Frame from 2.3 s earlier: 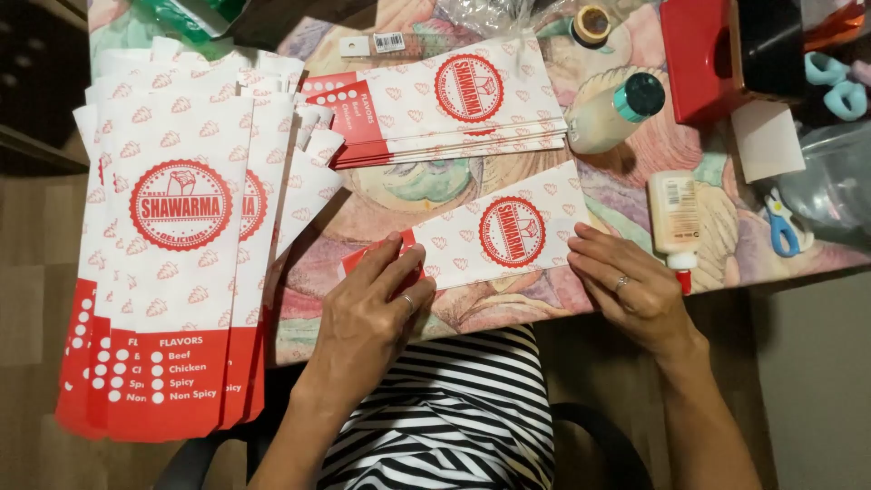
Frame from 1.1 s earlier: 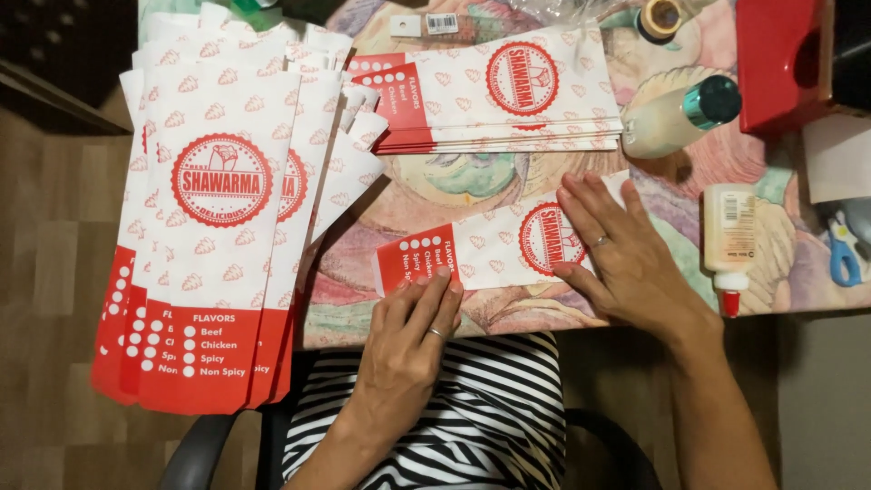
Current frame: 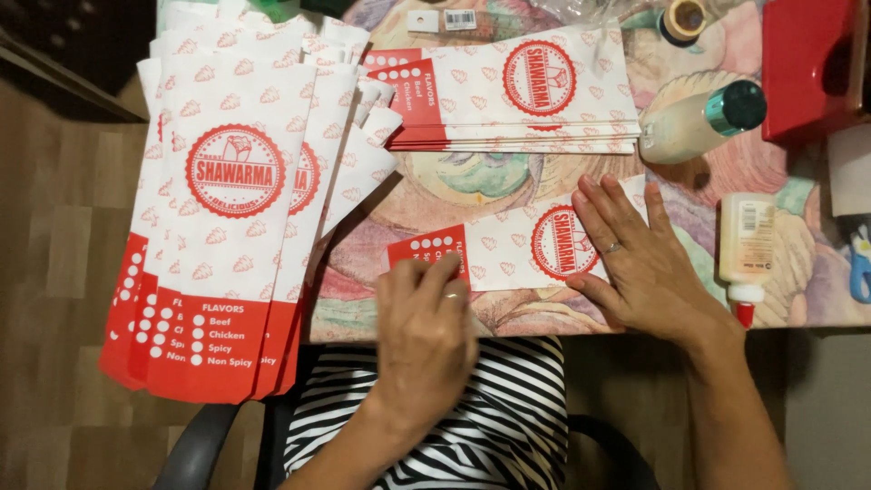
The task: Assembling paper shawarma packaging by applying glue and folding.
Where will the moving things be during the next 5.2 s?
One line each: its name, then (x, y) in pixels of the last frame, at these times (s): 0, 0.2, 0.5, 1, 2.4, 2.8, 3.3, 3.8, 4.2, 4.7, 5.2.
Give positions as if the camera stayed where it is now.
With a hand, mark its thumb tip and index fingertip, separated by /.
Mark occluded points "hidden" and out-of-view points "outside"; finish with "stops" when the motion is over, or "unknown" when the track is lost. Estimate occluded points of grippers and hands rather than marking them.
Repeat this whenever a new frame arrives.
white glue bottle with red cap: (747, 250) (747, 250) (747, 250) (747, 250) (747, 250) (747, 250) (747, 250) (789, 307) (671, 305) (727, 321) (545, 282)
red and white shawarma wrapper: (520, 246) (519, 248) (517, 250) (512, 252) (490, 94) (507, 103) stops
red and white shawarma wrapper: (229, 227) (229, 227) (229, 227) (229, 227) (324, 225) (508, 236) (514, 249) (530, 245) (531, 243) (527, 242) (531, 225)
left hand: (456, 295)/(461, 287) (522, 256)/(522, 203) (433, 282)/(395, 233) (428, 291)/(393, 235) (248, 279)/(191, 230) (280, 260)/(261, 235) (470, 275)/(470, 262) (457, 245)/(450, 241) (469, 224)/(443, 235) (462, 214)/(438, 230) (467, 201)/(457, 213)
right hand: (569, 281)/(577, 196) (570, 283)/(573, 200) (571, 282)/(577, 197) (559, 286)/(609, 185) (542, 153)/(523, 84) (565, 284)/(539, 260) (753, 264)/(801, 239) (780, 323)/(816, 290) (659, 310)/(705, 314) (718, 320)/(777, 314) (525, 295)/(571, 291)

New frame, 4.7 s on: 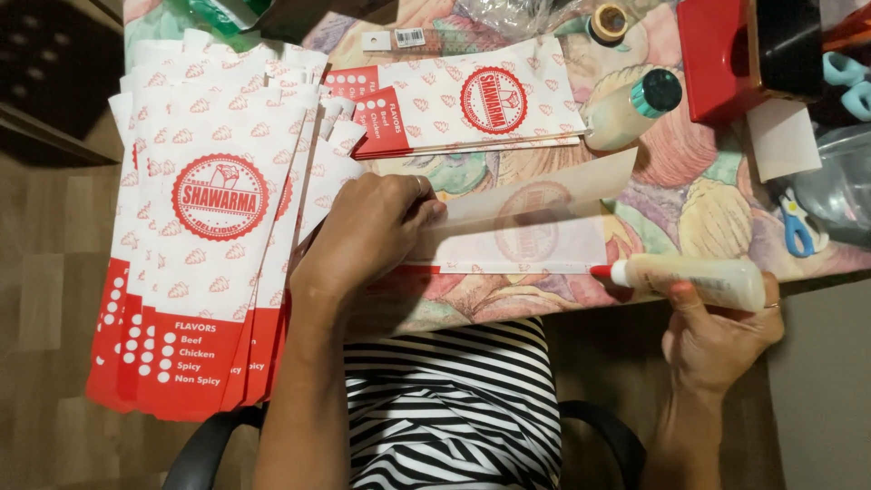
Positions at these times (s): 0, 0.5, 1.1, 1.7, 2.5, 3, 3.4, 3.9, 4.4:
white glue bottle with red cap: (685, 280) (517, 264) (561, 232) (680, 212) (686, 221) stops
red and white shawarma wrapper: (497, 227) (499, 211) (505, 209) (486, 232) (487, 229) (488, 231) (488, 232) (493, 230) (486, 234)
left hand: (434, 205)/(413, 222) (436, 192)/(429, 205) (443, 210)/(439, 215) (443, 260)/(434, 275) (430, 265)/(430, 253) (467, 304)/(466, 261) (457, 298)/(458, 263) (528, 254)/(525, 197) (371, 281)/(381, 251)
right hand: (676, 279)/(726, 269) (500, 276)/(542, 268) (556, 229)/(587, 211) (648, 238)/(641, 238) (579, 273)/(575, 262) (575, 259)/(576, 254) (554, 262)/(562, 185) (565, 269)/(571, 188) (563, 271)/(569, 191)

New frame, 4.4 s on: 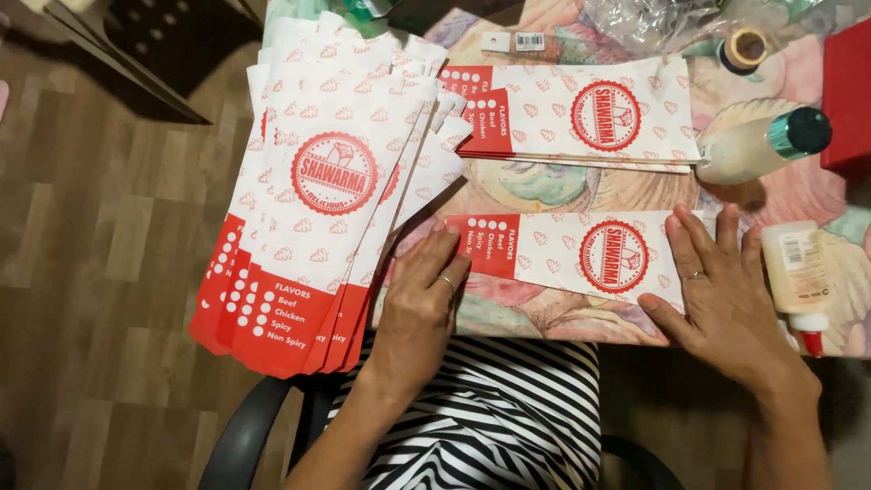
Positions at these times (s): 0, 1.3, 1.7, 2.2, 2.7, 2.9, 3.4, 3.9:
white glue bottle with red cap: (797, 279) (797, 279) (797, 279) (797, 279) (797, 279) (797, 279) (797, 279) (860, 333)
red and white shawarma wrapper: (572, 253) (573, 257) (576, 255) (575, 255) (567, 126) (574, 115) stops
red and white shawarma wrapper: (323, 220) (323, 220) (323, 220) (323, 220) (353, 214) (575, 226) (590, 253) (594, 252)
left hand: (452, 280)/(469, 253) (475, 273)/(464, 221) (477, 275)/(482, 216) (576, 370)/(584, 263) (309, 234)/(273, 201) (294, 224)/(267, 193) (541, 279)/(537, 274) (528, 243)/(508, 251)
right hand: (648, 304)/(672, 223) (654, 308)/(678, 221) (547, 377)/(584, 274) (691, 290)/(710, 235) (607, 181)/(598, 129) (646, 272)/(610, 237) (801, 290)/(860, 257) (855, 333)/outside

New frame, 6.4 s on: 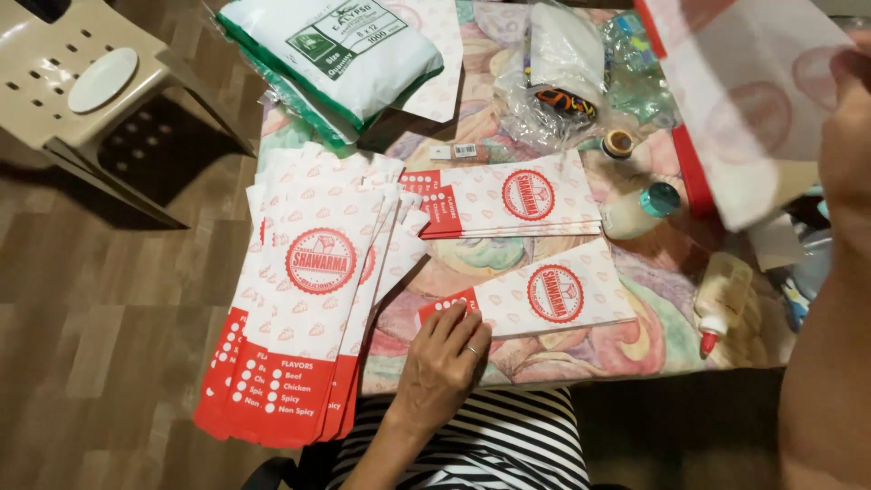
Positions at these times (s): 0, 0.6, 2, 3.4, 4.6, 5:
white glue bottle with red cap: (721, 297) (721, 297) (721, 297) (714, 316) (562, 330) (500, 326)
red and white shawarma wrapper: (742, 95) (661, 119) (666, 139) stops
left hand: (490, 335)/(487, 323) (483, 330)/(483, 320) (493, 343)/(491, 326) (469, 288)/(468, 294) (462, 285)/(463, 286) (466, 290)/(471, 290)
right hand: (840, 52)/(838, 34) (666, 102)/(674, 102) (729, 306)/(748, 295) (689, 317)/(725, 300) (544, 344)/(573, 324) (491, 341)/(515, 321)

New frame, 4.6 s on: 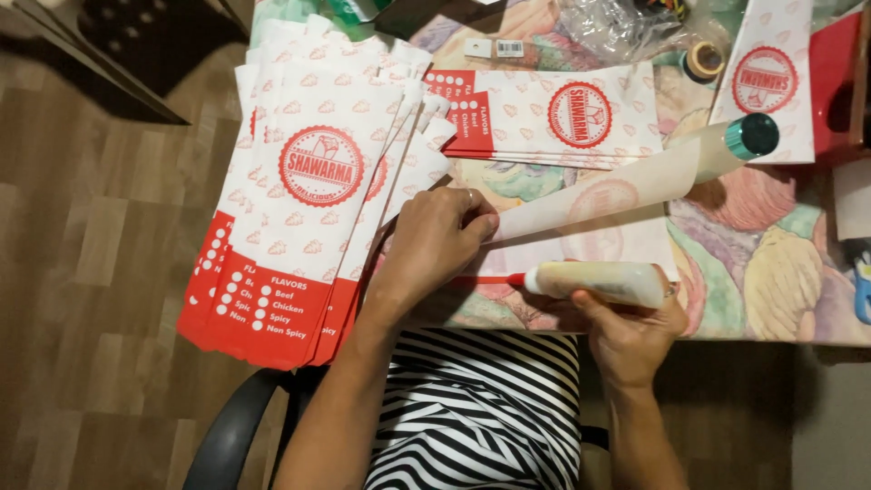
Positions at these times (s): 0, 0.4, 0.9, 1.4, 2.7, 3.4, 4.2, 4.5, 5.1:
white glue bottle with red cap: (596, 283) (529, 271) (767, 264) stops
red and white shawarma wrapper: (565, 231) (565, 234) (561, 239) (557, 240) (558, 239) (560, 242) (556, 242) (549, 239) (550, 251)
left hand: (491, 219)/(491, 220) (495, 225)/(499, 225) (510, 274)/(505, 269) (501, 282)/(504, 266) (501, 278)/(498, 267) (514, 310)/(501, 280) (578, 272)/(578, 243) (538, 265)/(511, 215) (464, 287)/(433, 234)
right hand: (571, 295)/(608, 278) (513, 285)/(545, 266) (782, 262)/(828, 235) (656, 287)/(651, 270) (650, 281)/(650, 267) (643, 262)/(646, 254) (593, 278)/(591, 206) (588, 277)/(596, 199) (567, 306)/(610, 204)

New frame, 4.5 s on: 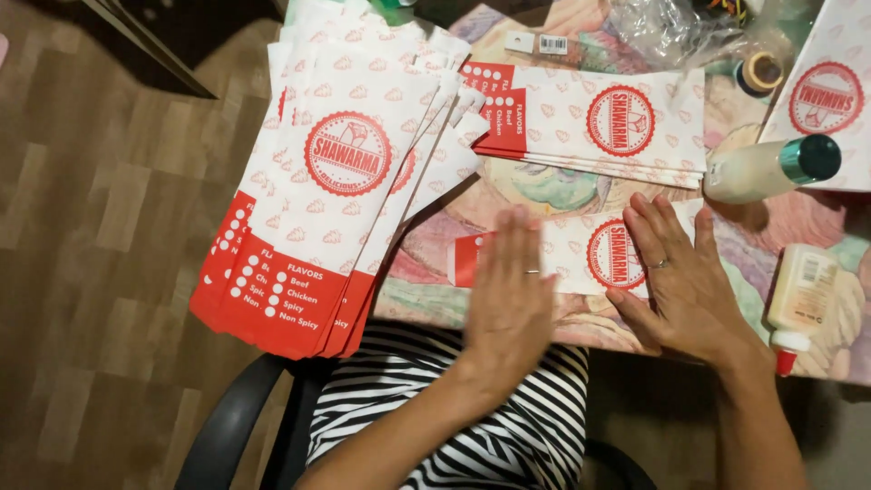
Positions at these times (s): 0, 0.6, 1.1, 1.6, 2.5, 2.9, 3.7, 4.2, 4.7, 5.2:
white glue bottle with red cap: (802, 299) (802, 299) (802, 299) (802, 299) (802, 299) (802, 299) (860, 348) (744, 341) (808, 360) (653, 316)
red and white shawarma wrapper: (574, 253) (576, 266) (577, 275) (575, 268) (592, 125) (590, 153) stops
red and white shawarma wrapper: (332, 201) (332, 201) (332, 201) (332, 201) (362, 194) (581, 254) (581, 260) (592, 255) (591, 250) (598, 238)
left hand: (561, 280)/(537, 225) (482, 296)/(455, 240) (525, 301)/(522, 240) (529, 306)/(528, 241) (324, 239)/(286, 196) (439, 259)/(432, 228) (516, 257)/(524, 254) (533, 219)/(512, 232) (532, 214)/(512, 229) (531, 208)/(511, 223)
right hand: (613, 296)/(628, 216) (588, 326)/(644, 222) (660, 307)/(726, 221) (635, 394)/(699, 306) (618, 178)/(617, 119) (632, 311)/(623, 264) (848, 353)/outside (741, 343)/(781, 347) (804, 356)/(844, 370) (654, 319)/(690, 322)

